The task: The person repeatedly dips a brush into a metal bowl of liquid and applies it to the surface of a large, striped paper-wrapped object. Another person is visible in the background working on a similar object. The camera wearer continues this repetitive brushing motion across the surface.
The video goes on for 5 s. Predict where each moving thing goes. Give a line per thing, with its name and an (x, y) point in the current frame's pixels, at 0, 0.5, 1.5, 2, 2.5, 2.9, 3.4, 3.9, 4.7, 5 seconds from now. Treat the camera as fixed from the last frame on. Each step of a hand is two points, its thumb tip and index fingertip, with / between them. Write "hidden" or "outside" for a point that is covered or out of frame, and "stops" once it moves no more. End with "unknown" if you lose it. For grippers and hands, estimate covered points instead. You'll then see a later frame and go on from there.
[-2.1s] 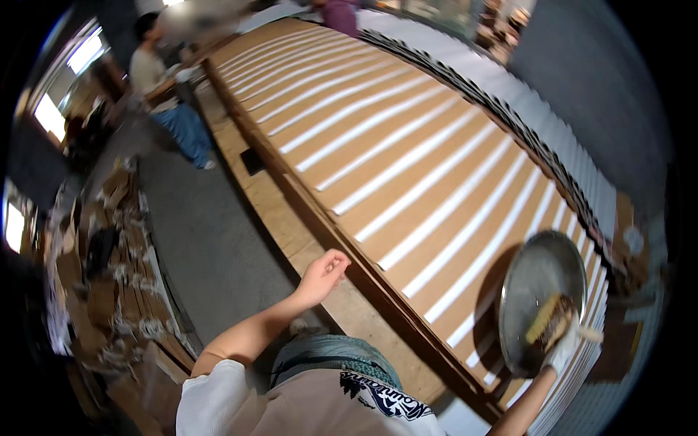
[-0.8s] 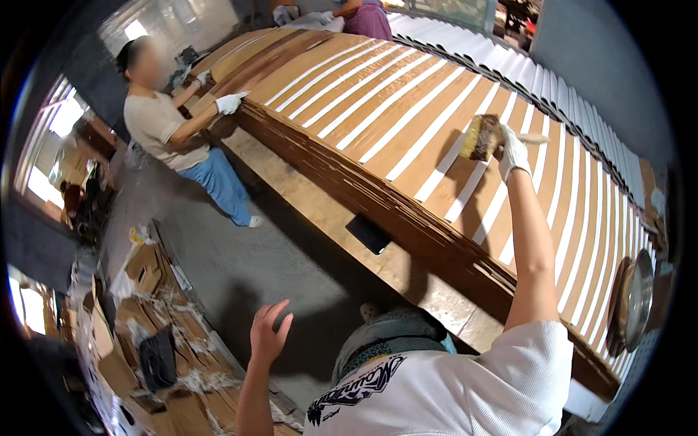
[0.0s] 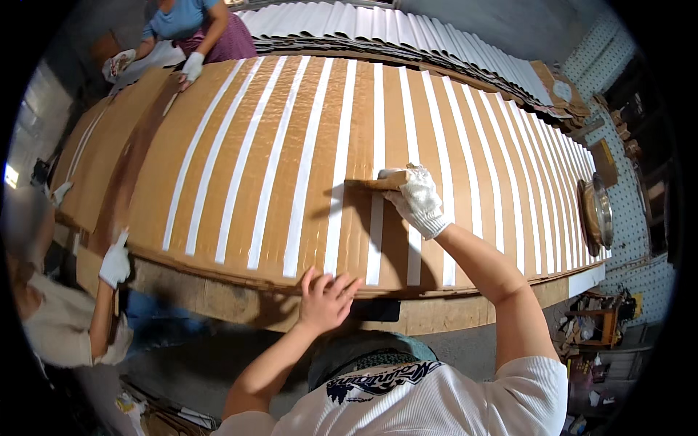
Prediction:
wide wooden-handled brush: (384, 183) (384, 82) (367, 220) (406, 213) (433, 220) (421, 187) (410, 74) (409, 131) (450, 272) (460, 242)
left hand: (349, 301)/(360, 282) (351, 320)/(357, 301) (347, 307)/(362, 291) (335, 303)/(343, 280) (354, 305)/(375, 283) (359, 310)/(380, 290) (364, 328)/(373, 312) (357, 312)/(375, 303) (362, 319)/(389, 298) (377, 302)/(403, 281)
right hand: (390, 191)/(389, 176) (390, 90)/(394, 81) (381, 229)/(372, 217) (418, 228)/(406, 218) (442, 237)/(438, 228) (428, 198)/(439, 187) (412, 83)/(417, 75) (424, 129)/(415, 122) (455, 270)/(454, 258) (470, 245)/(466, 238)

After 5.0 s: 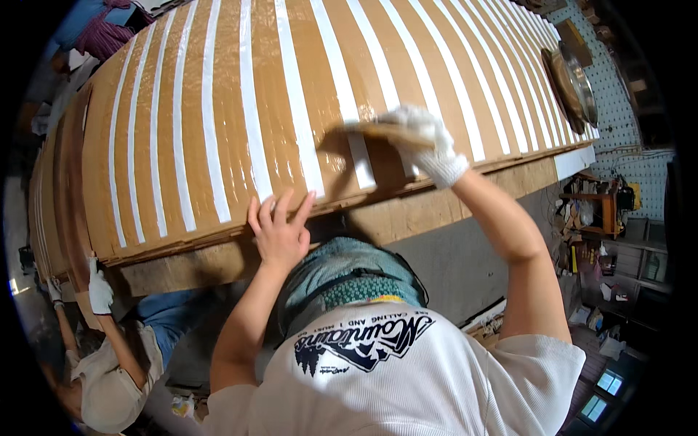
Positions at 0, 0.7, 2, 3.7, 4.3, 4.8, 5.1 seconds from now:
wide wooden-handled brush: (376, 131) outside (405, 164) (372, 65) outside outside outside
left hand: (298, 227)/(314, 197) (307, 241)/(311, 226) (290, 229)/(308, 202) (264, 245)/(272, 218) (271, 267)/(269, 252) (273, 275)/(277, 260) (260, 271)/(271, 255)
right hand: (390, 131)/(383, 124) (342, 4)/outside (411, 163)/(409, 151) (383, 79)/(384, 69) outside outside outside

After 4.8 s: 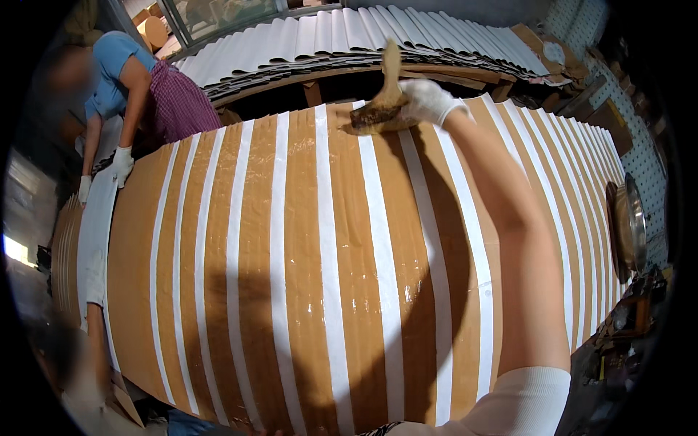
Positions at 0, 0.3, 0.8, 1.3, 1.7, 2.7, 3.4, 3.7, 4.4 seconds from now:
wide wooden-handled brush: (384, 105) (368, 73) (320, 75) (274, 103) (262, 94) (245, 136) (417, 113) (160, 189) (494, 201)
left hand: outside outside/(295, 435) outside/(307, 434) outside/(316, 435) outside/(321, 435) (310, 428)/(309, 421) (313, 433)/(311, 430) (322, 433)/(316, 430) (287, 422)/(289, 420)
right hand: (402, 107)/(396, 89) (377, 91)/(378, 75) (331, 89)/(332, 74) (288, 109)/(282, 91) (274, 107)/(274, 87) (239, 132)/(253, 127) (409, 107)/(421, 99) (169, 190)/(179, 174) (493, 199)/(504, 184)

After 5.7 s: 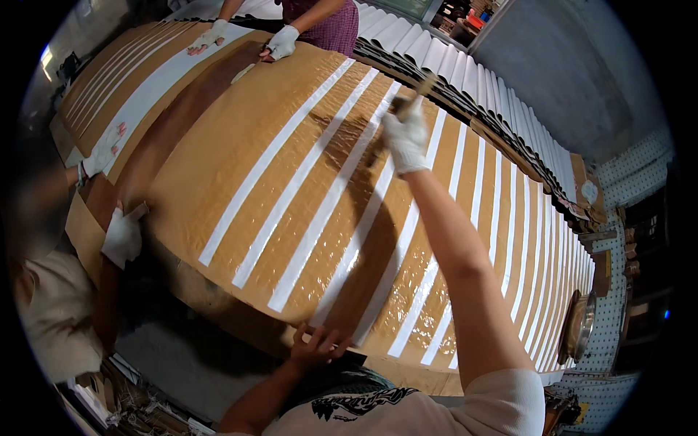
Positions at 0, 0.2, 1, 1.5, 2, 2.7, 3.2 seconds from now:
wide wooden-handled brush: (399, 114) (329, 99) (519, 294) (412, 166) (446, 241) (474, 248) (343, 203)
left hand: (341, 342)/(346, 337) (341, 345)/(345, 341) (316, 337)/(333, 332) (306, 336)/(299, 313) (280, 323)/(280, 300) (286, 322)/(287, 302) (286, 321)/(290, 302)
right hand: (386, 115)/(393, 104) (330, 102)/(340, 91) (527, 286)/(533, 277) (403, 169)/(411, 148) (453, 238)/(462, 221) (472, 240)/(474, 227) (342, 195)/(353, 175)

